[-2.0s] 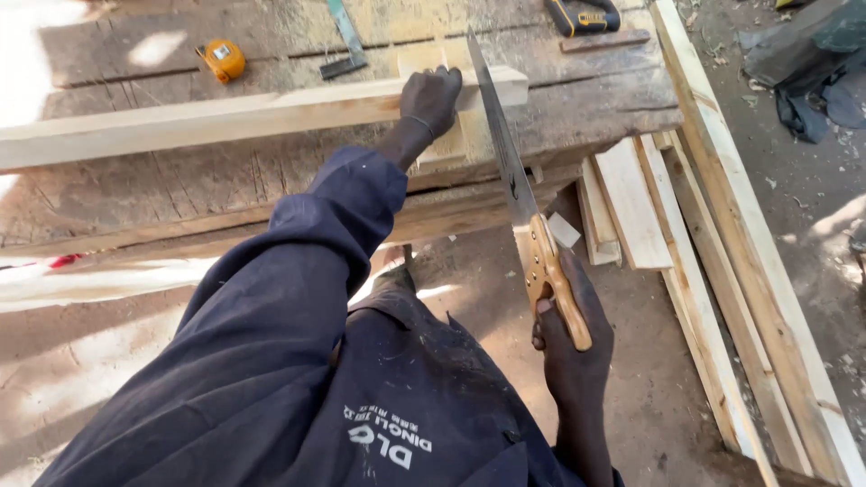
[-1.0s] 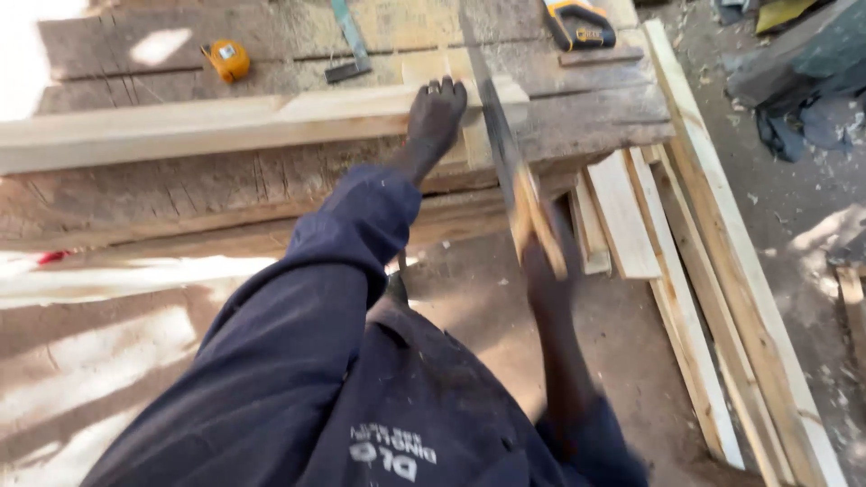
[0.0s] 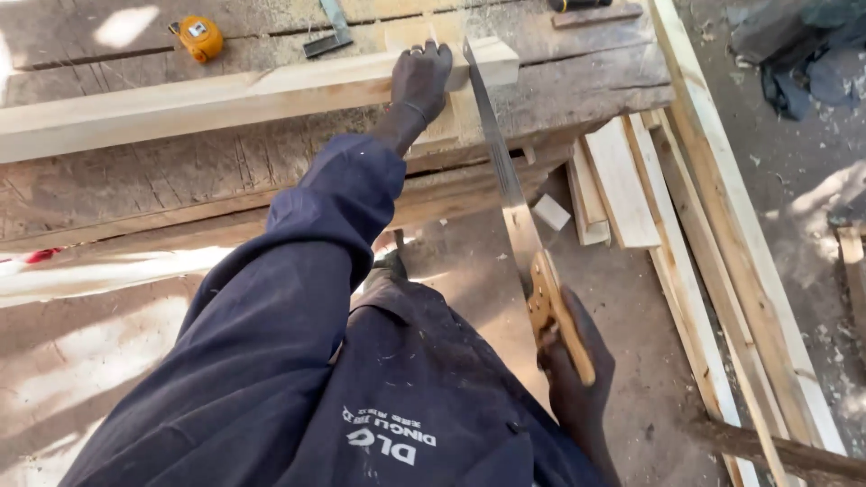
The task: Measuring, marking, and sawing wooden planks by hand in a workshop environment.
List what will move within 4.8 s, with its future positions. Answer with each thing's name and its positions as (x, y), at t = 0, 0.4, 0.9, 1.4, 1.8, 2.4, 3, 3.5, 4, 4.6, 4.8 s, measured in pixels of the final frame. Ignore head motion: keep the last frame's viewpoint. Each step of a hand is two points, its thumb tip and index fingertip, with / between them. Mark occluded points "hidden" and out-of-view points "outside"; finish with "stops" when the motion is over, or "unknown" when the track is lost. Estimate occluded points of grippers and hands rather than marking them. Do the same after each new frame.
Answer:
hand saw with wooden handle: (518, 216) (502, 148) (488, 101) (494, 105) (506, 164) (505, 142) (496, 108) (506, 148) (511, 183) (511, 181) (495, 113)
pale wooden plank with a knot: (257, 100) (258, 103) (264, 108) (264, 114) (262, 117) (257, 109) (246, 90) (269, 86) (262, 80) (263, 76) (268, 68)
left hand: (422, 82)/(438, 65) (430, 86)/(442, 67) (431, 82)/(442, 64) (429, 88)/(441, 64) (431, 81)/(442, 70) (432, 73)/(440, 70) (429, 63)/(440, 58) (430, 64)/(435, 50) (436, 79)/(435, 56) (438, 78)/(438, 49) (436, 72)/(436, 47)
right hand: (545, 324)/(559, 284) (524, 232)/(535, 201) (512, 175)/(523, 143) (505, 150)/(515, 114) (535, 246)/(549, 217) (530, 211)/(539, 181) (521, 178)/(528, 148) (533, 249)/(545, 217) (539, 297)/(552, 262) (535, 297)/(554, 265) (515, 211)/(525, 180)

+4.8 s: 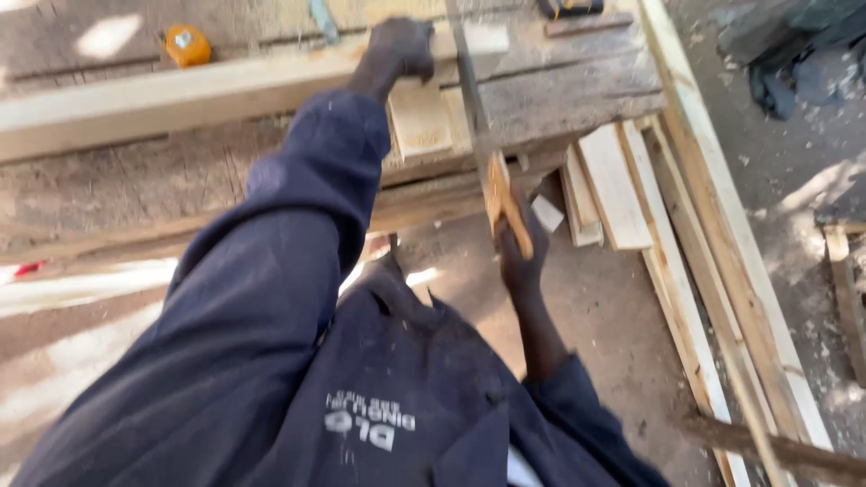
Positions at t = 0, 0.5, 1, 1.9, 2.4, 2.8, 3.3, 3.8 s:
hand saw with wooden handle: (482, 135) (495, 92) outside outside outside outside outside hidden
pale wooden plank with a knot: (250, 87) (224, 99) (184, 115) (181, 158) (159, 247) (127, 274) (327, 286) (501, 443)
left hand: (423, 87)/(422, 61) (416, 76)/(423, 64) (431, 77)/(434, 57) (397, 139)/(386, 104) outside outside/(19, 227) (244, 185)/(277, 164) (558, 437)/(562, 425)
right hand: (504, 230)/(514, 198) (530, 179)/(528, 180) (551, 49)/(520, 54) (446, 92)/(450, 125) (482, 200)/(485, 225) (521, 329)/(511, 348) outside outside

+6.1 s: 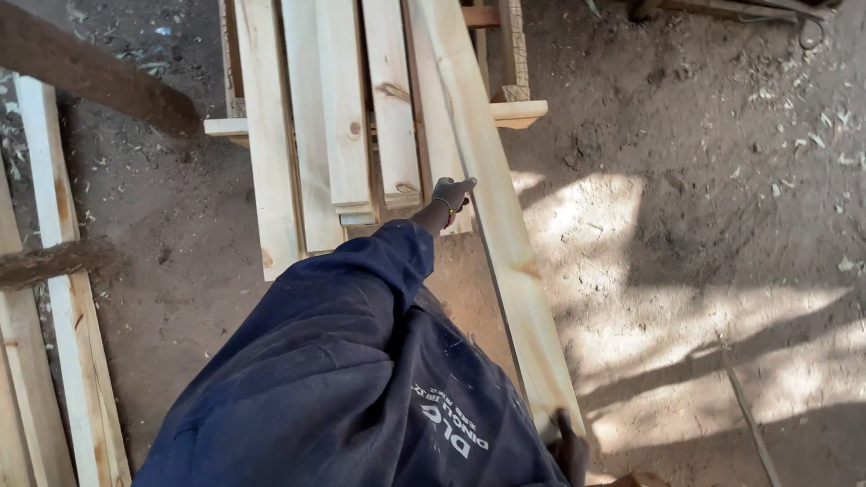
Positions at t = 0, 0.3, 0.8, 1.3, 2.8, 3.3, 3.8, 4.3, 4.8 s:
pale wooden plank with a knot: (494, 203) (486, 139) (463, 124) (453, 179) stops
left hand: (474, 182)/(454, 186) (406, 222)/(403, 232) (334, 273)/(320, 274) (371, 348)/(354, 350) outside outside outside outside outside
right hand: (557, 394)/(538, 434) (515, 317)/(524, 291) (486, 202)/(486, 214) (477, 216)/(473, 219) (515, 369)/(519, 360) (446, 379)/(446, 368) (463, 325)/(467, 316) (418, 312)/(432, 307) (339, 329)/(342, 322)

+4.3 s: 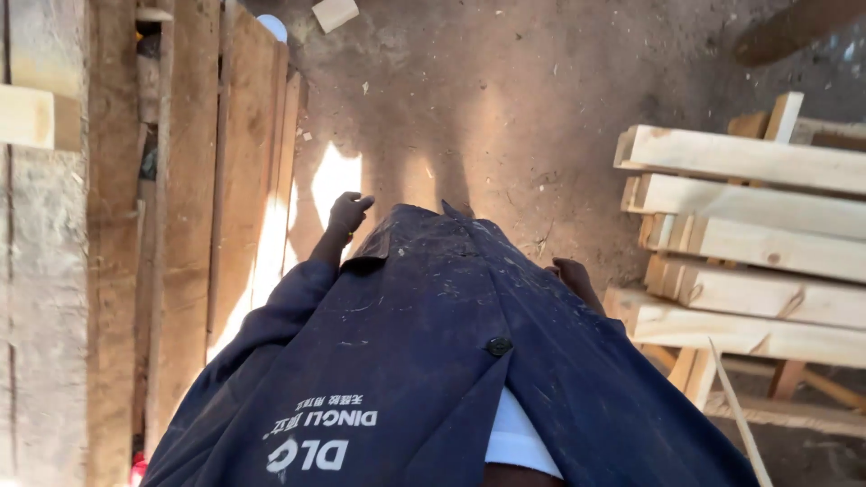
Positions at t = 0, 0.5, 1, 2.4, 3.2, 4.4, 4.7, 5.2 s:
left hand: (375, 199)/(359, 196) (358, 233)/(350, 245) (372, 100)/(367, 111) outside outside outside outside outside
right hand: (553, 258)/(554, 273) (550, 173)/(550, 175) (567, 103)/(570, 114) outside outside outside outside outside

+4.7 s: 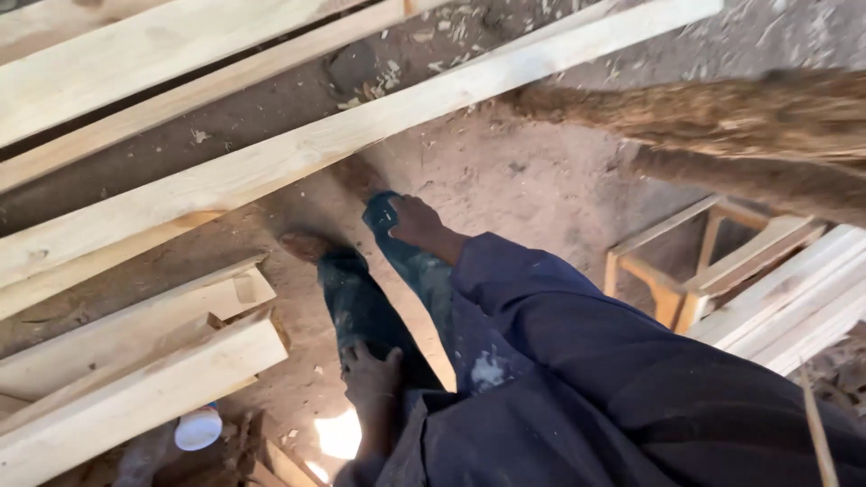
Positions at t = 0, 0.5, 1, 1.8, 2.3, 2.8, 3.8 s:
long pale wooden plank: (338, 138) (309, 142) (307, 140) (297, 134) (294, 128) (286, 123) (246, 144)
left hand: (394, 346)/(358, 345) (390, 332)/(363, 338) (376, 336)/(350, 340) (369, 337)/(345, 344) (366, 334)/(343, 335) unknown
right hand: (390, 230)/(392, 198) (346, 147)/(334, 114) (343, 117)/(330, 107) (333, 149)/(299, 109) (315, 146)/(302, 113) (312, 125)/(306, 120) (350, 113)/(333, 95)

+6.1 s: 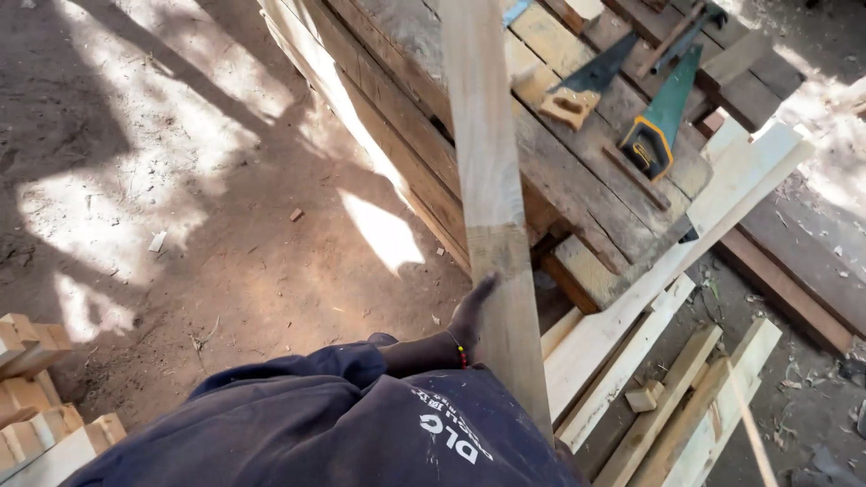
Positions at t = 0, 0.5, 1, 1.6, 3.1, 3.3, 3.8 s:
long pale wooden plank: (490, 203) (429, 157) (424, 117) (397, 56) (465, 74) stops
orange tape measure: hidden hidden outside outside (477, 35) (481, 49) (468, 84)
left hand: (501, 266)/(511, 282) (453, 170)/(443, 199) (430, 65)/(424, 90) outside (478, 7)/(502, 31) (503, 23)/(510, 52) (478, 85)/(491, 97)

